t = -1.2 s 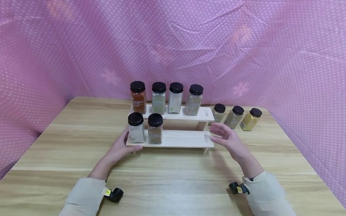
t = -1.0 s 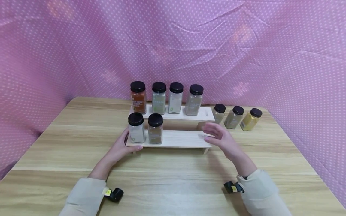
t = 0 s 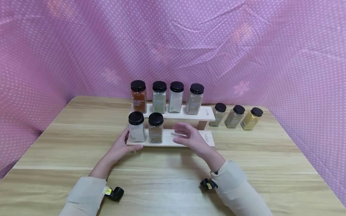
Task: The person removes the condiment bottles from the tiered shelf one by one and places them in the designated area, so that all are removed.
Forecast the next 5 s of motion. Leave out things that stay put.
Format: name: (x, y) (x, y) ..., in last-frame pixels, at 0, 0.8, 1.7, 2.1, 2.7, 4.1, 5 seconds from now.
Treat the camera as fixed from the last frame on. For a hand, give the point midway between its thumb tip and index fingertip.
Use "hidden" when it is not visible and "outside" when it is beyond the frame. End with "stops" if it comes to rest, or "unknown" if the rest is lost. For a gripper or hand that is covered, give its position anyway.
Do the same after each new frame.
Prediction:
brown spice jar with black lid: (156, 128) (156, 128) (156, 128) (156, 128) (158, 129) (196, 133) (222, 131)
right hand: (172, 132) (157, 131) (151, 128) (150, 128) (153, 131) (190, 134) (216, 132)

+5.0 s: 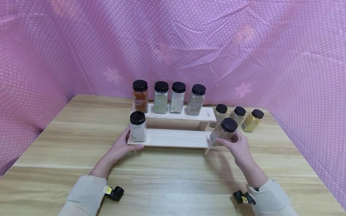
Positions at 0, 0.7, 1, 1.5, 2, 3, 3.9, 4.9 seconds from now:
right hand: (217, 133) (222, 130) (219, 129) (217, 128) (217, 129) (216, 126) (226, 120) (205, 125)

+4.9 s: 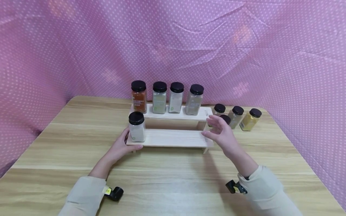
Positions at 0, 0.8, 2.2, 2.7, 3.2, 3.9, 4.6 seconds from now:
white spice jar with black lid: (137, 127) (137, 127) (137, 127) (137, 126) (137, 126) (143, 126) (161, 126)
right hand: (204, 124) (168, 130) (134, 128) (131, 127) (131, 127) (137, 127) (154, 127)

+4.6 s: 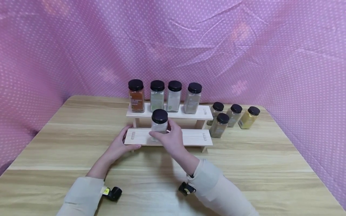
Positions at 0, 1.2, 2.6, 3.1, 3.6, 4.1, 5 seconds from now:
white spice jar with black lid: (159, 125) (200, 131) (239, 133) (239, 130) (238, 128) stops
right hand: (152, 127) (193, 132) (233, 133) (234, 129) (232, 128) stops

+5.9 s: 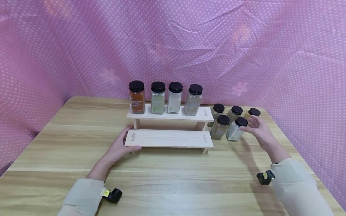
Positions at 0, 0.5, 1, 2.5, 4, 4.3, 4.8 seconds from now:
gray-beige spice jar with black lid: (194, 100) (194, 100) (194, 100) (194, 99) (196, 103) (199, 104) (205, 111)
right hand: (243, 120) (241, 108) (227, 101) (191, 100) (191, 102) (195, 104) (201, 110)

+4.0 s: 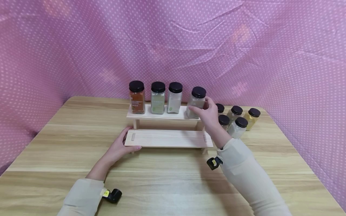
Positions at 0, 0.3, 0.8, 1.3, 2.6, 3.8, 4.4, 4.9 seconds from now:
gray-beige spice jar with black lid: (196, 103) (199, 104) (205, 111) (213, 120) (243, 144) (259, 140) (258, 134) (255, 132)
right hand: (191, 102) (194, 104) (201, 110) (210, 120) (238, 144) (255, 138) (253, 132) (250, 131)

